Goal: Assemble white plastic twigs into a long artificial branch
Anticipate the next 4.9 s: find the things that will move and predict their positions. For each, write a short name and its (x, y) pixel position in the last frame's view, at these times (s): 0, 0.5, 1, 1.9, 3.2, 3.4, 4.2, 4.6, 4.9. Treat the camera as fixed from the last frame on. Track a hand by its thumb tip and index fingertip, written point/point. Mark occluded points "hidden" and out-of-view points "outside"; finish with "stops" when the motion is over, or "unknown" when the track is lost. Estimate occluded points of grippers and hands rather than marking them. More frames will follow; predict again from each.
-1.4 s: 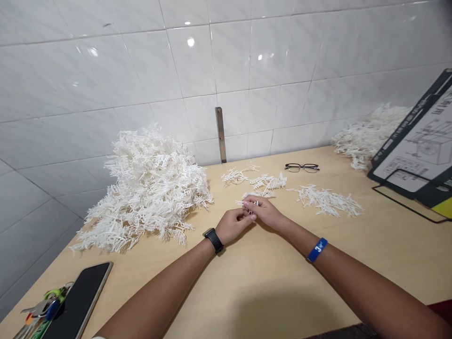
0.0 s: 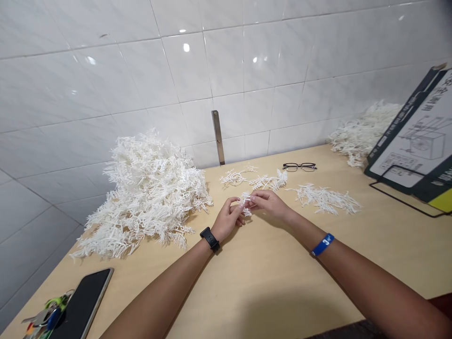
long white plastic branch: (263, 187) (264, 188) (264, 189) (271, 190) (274, 190) (275, 186) (276, 193) (272, 194) (272, 194)
left hand: (245, 204)/(242, 202) (247, 212)/(245, 206) (243, 208)/(239, 209) (246, 215)/(245, 212) (242, 218)/(236, 223) (249, 222)/(244, 230) (244, 214)/(245, 216) (240, 213)/(240, 210) (240, 207)/(236, 208)

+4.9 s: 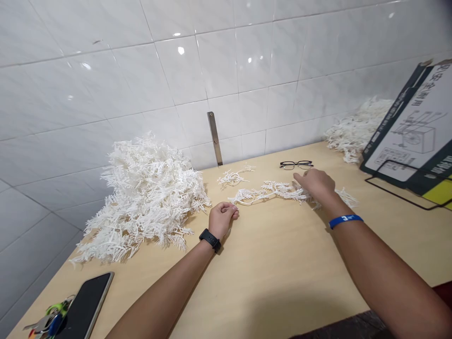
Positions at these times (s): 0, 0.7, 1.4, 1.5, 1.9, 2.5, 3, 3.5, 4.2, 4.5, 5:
left hand: (238, 206)/(234, 207) (243, 207)/(239, 212) (247, 216)/(244, 226) (247, 216)/(243, 229) (247, 215)/(245, 226) (245, 219)/(238, 227) (250, 223)/(243, 235) (242, 210)/(244, 220) (246, 214)/(249, 224) (243, 214)/(247, 218) (239, 213)/(245, 214)
right hand: (296, 175)/(302, 182) (238, 201)/(243, 214) (240, 203)/(248, 209) (241, 202)/(250, 208) (242, 202)/(249, 209) (243, 203)/(248, 209) (244, 199)/(249, 207) (244, 201)/(251, 211) (303, 167)/(308, 179) (308, 180)/(302, 182) (279, 183)/(274, 187)

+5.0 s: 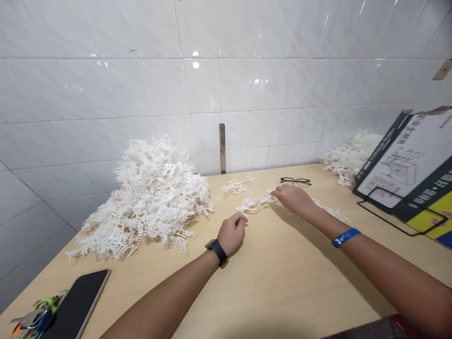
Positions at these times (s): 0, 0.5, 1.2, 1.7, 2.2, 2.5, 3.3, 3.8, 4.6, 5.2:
long white plastic branch: (270, 199) (270, 211) (258, 265) (257, 264) (257, 266) (258, 267) (256, 269) (258, 270) (258, 273) (259, 273)
left hand: (241, 221)/(247, 223) (236, 208)/(242, 214) (245, 215)/(247, 219) (244, 218)/(244, 227) (240, 213)/(240, 224) (246, 218)/(246, 228) (242, 215)/(238, 224) (242, 211)/(239, 219) (241, 217)/(241, 222) (250, 218)/(244, 222)
right hand: (280, 196)/(276, 199) (273, 204)/(277, 215) (249, 206)/(247, 212) (244, 214)/(243, 218) (245, 216)/(243, 221) (245, 212)/(248, 221) (242, 220)/(246, 222) (243, 216)/(245, 217) (243, 223)/(249, 227) (247, 226)/(251, 227)

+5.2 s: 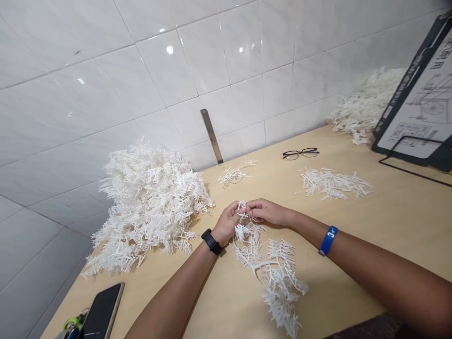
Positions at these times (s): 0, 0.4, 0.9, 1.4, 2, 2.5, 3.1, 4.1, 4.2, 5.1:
left hand: (249, 208)/(245, 213) (245, 206)/(241, 211) (245, 205)/(242, 214) (248, 209)/(247, 217) (246, 211)/(243, 217) (240, 206)/(237, 213) (247, 208)/(248, 216) (248, 211)/(246, 219) (248, 214)/(246, 220) (243, 206)/(238, 213)
right hand: (249, 217)/(254, 217) (251, 206)/(256, 210) (299, 166)/(295, 173) (242, 207)/(254, 218) (244, 213)/(255, 219) (282, 173)/(280, 181) (241, 207)/(253, 218) (248, 215)/(259, 219) (250, 218)/(262, 219) (268, 178)/(268, 184)

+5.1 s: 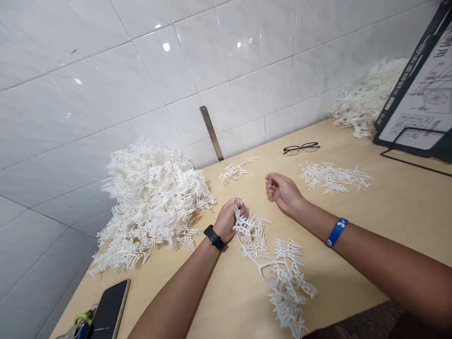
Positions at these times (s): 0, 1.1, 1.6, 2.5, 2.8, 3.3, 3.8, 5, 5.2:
left hand: (245, 202)/(240, 209) (253, 212)/(245, 220) (239, 197)/(240, 203) (247, 203)/(245, 204) (247, 202)/(244, 200) (246, 205)/(246, 208) (252, 209)/(250, 214) (249, 206)/(246, 211) (250, 205)/(247, 208)
right hand: (269, 173)/(269, 179) (251, 214)/(267, 222) (289, 162)/(288, 160) (244, 207)/(254, 215) (245, 208)/(251, 216) (244, 207)/(248, 210) (247, 212)/(257, 216) (272, 171)/(277, 181) (290, 166)/(289, 167)

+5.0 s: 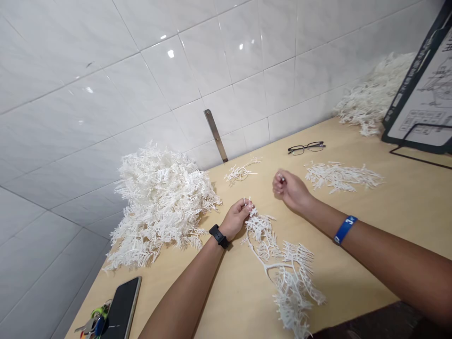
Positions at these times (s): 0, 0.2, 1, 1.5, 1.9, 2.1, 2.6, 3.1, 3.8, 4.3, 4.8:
right hand: (276, 171)/(282, 181) (295, 166)/(294, 167) (255, 214)/(265, 218) (255, 210)/(262, 216) (259, 193)/(266, 202) (292, 159)/(291, 169) (301, 161)/(293, 157) (252, 210)/(259, 214) (263, 184)/(265, 194) (278, 177)/(273, 171) unknown

